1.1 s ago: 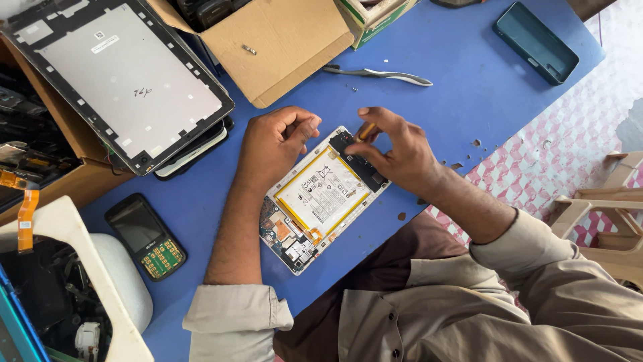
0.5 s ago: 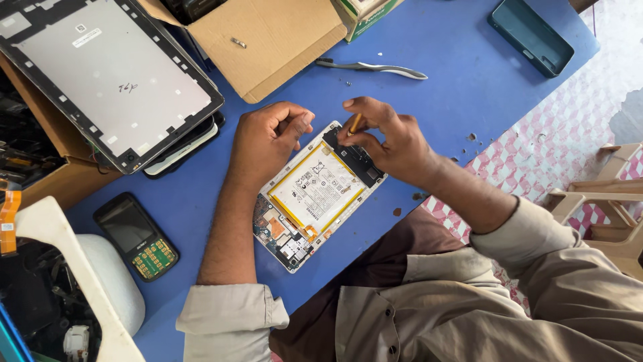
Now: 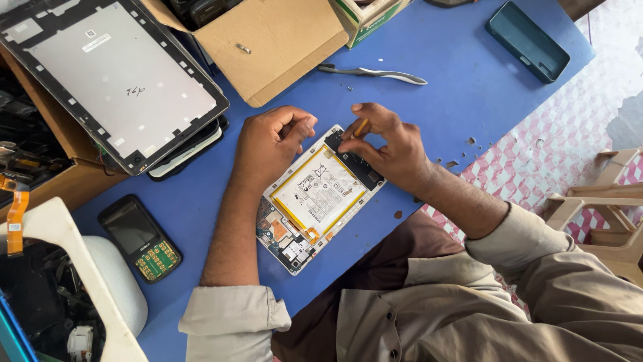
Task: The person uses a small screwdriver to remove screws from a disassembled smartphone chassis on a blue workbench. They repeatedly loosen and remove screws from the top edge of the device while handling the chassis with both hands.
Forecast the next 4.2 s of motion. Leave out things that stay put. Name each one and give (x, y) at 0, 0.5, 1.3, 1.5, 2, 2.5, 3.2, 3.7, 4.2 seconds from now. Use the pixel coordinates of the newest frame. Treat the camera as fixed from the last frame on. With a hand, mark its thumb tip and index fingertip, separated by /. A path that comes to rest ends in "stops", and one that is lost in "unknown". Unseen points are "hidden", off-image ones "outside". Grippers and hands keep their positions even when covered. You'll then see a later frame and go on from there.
left hand: (316, 119)/(311, 122) (315, 119)/(312, 119) (316, 120)/(312, 121) (314, 120)/(312, 121) (313, 120)/(311, 121) (315, 115)/(315, 113) (322, 110)/(321, 108) (311, 116)/(308, 114) (312, 116)/(308, 118)

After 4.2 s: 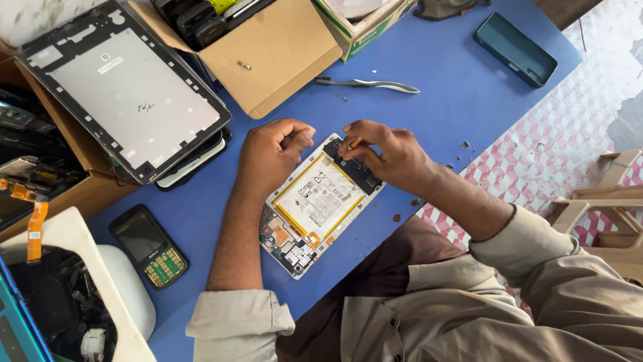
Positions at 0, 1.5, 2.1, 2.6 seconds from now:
small orange screwdriver: (354, 144) (422, 113) (508, 134) (439, 113)
left hand: (313, 132)/(309, 133) (323, 140)/(316, 141) (323, 195)/(306, 200) outside
right hand: (346, 155)/(352, 128) (395, 119)/(441, 70) (495, 133)/(527, 115) (440, 114)/(447, 104)

